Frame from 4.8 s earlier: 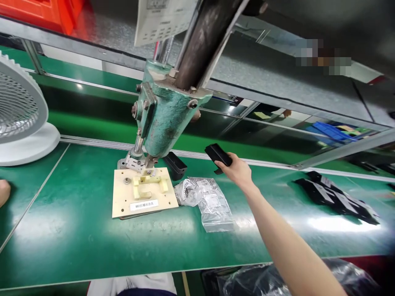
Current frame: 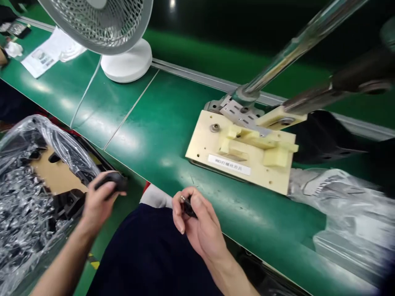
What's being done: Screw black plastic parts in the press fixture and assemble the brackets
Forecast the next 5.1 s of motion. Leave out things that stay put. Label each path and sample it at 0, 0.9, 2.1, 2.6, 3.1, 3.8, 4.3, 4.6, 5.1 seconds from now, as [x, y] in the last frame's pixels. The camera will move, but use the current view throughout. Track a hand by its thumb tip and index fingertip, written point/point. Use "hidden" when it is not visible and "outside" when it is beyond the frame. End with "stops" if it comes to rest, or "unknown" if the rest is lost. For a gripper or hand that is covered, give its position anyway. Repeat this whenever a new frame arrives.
black C-shaped clamp body: [112, 183] [164, 193] [206, 212] hidden hidden [317, 256] [306, 218] [301, 219] [365, 288]
black knob with metal screw: [188, 206] [177, 209] [195, 215] hidden hidden [293, 250] [281, 215] [276, 215] [335, 273]
left hand: [112, 180]/[113, 175] [165, 203]/[160, 183] [184, 215]/[193, 197] [106, 172]/[113, 166] [75, 179]/[78, 176] [194, 161]/[211, 162] [234, 165]/[248, 131] [236, 164]/[248, 134] [221, 160]/[225, 132]
right hand: [192, 194]/[181, 200] [179, 214]/[180, 201] [201, 221]/[208, 203] unknown

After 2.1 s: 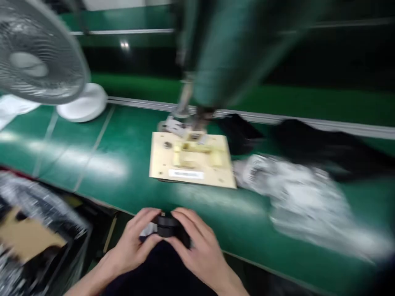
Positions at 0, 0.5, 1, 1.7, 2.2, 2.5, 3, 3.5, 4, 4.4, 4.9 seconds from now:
black C-shaped clamp body: [173, 224] hidden hidden [248, 233] [223, 204] [228, 207] [282, 247] [272, 218] [190, 156] [189, 161] [189, 161]
black knob with metal screw: [165, 231] hidden hidden [237, 235] [212, 208] [215, 209] [269, 244] [259, 217] [180, 158] [178, 161] [178, 161]
left hand: [157, 234]/[161, 212] [75, 213]/[82, 204] [40, 232]/[44, 227] [153, 178]/[163, 176] [188, 172]/[187, 142] [190, 170]/[189, 144] [178, 170]/[175, 146] [178, 170]/[176, 144] [177, 163]/[182, 145] [177, 162]/[182, 151] [156, 188]/[163, 182]

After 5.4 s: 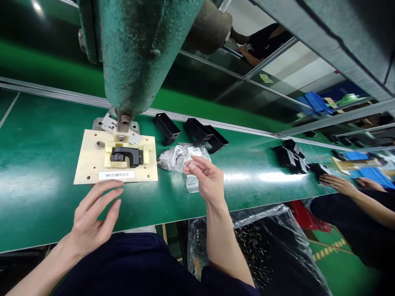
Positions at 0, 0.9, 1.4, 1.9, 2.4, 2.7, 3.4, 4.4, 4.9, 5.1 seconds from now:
small metal retaining clip: [186, 167] [122, 186] [125, 195] [118, 173] [123, 138] stops
left hand: [117, 198]/[125, 192] [122, 184]/[120, 190] [119, 197]/[119, 201] [115, 172]/[119, 177] [90, 138]/[109, 129] [105, 139]/[119, 131] [105, 142]/[120, 132] [112, 140]/[120, 128] [113, 141]/[121, 136] [112, 139]/[120, 134]
right hand: [188, 162]/[188, 157] [128, 185]/[126, 165] [128, 192]/[128, 200] [121, 171]/[118, 174] [123, 141]/[122, 139] [122, 139]/[124, 136] [127, 137]/[119, 138] [119, 139]/[115, 144] [121, 136]/[122, 140] [120, 137]/[126, 142]

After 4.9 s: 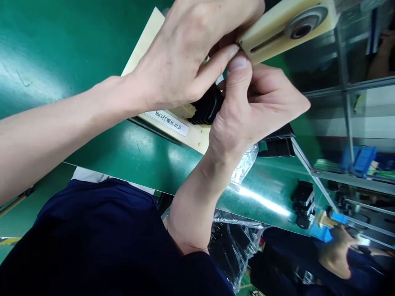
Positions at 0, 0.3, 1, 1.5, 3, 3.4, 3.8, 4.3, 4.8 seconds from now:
black C-shaped clamp body: [207, 104] [207, 104] [207, 104] [207, 104] [207, 104] [207, 104] [207, 104] [240, 92] [164, 171]
black knob with metal screw: [186, 92] [186, 92] [186, 92] [186, 92] [186, 92] [186, 92] [186, 92] [217, 86] hidden
left hand: [236, 47]/[234, 51] [239, 38]/[238, 45] [229, 46]/[230, 51] [268, 32]/[268, 45] [171, 33]/[191, 15] outside [91, 1]/[101, 5] outside [183, 204]/[172, 157]
right hand: [238, 51]/[215, 68] [233, 53]/[226, 73] [248, 46]/[229, 66] unknown

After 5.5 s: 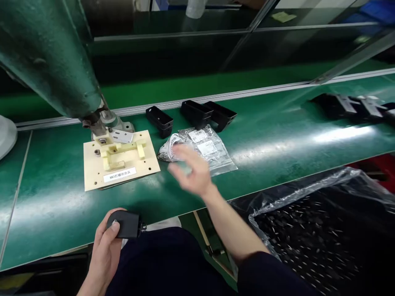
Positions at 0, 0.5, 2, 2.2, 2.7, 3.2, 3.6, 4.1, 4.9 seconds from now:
black hollow plastic bracket: [159, 121] [176, 114] [151, 185] [148, 197] [126, 260] [122, 279] [125, 271] [132, 278] [134, 294]
black C-shaped clamp body: [125, 224] [111, 214] [202, 219] [207, 220] [195, 237] [168, 269] [149, 274] [145, 270] [151, 277]
left hand: [118, 216]/[122, 211] [108, 216]/[110, 210] [147, 192]/[148, 177] [146, 203]/[146, 189] [116, 243]/[133, 245] [101, 269]/[130, 270] [118, 278]/[122, 261] [124, 264]/[131, 261] [121, 252]/[137, 270]
right hand: [166, 171]/[166, 154] [172, 132]/[173, 116] [204, 222]/[197, 220] [212, 213]/[199, 216] [202, 234]/[187, 236] [158, 284]/[171, 278] [143, 290]/[152, 286] [142, 279]/[154, 276] [152, 284]/[158, 273]

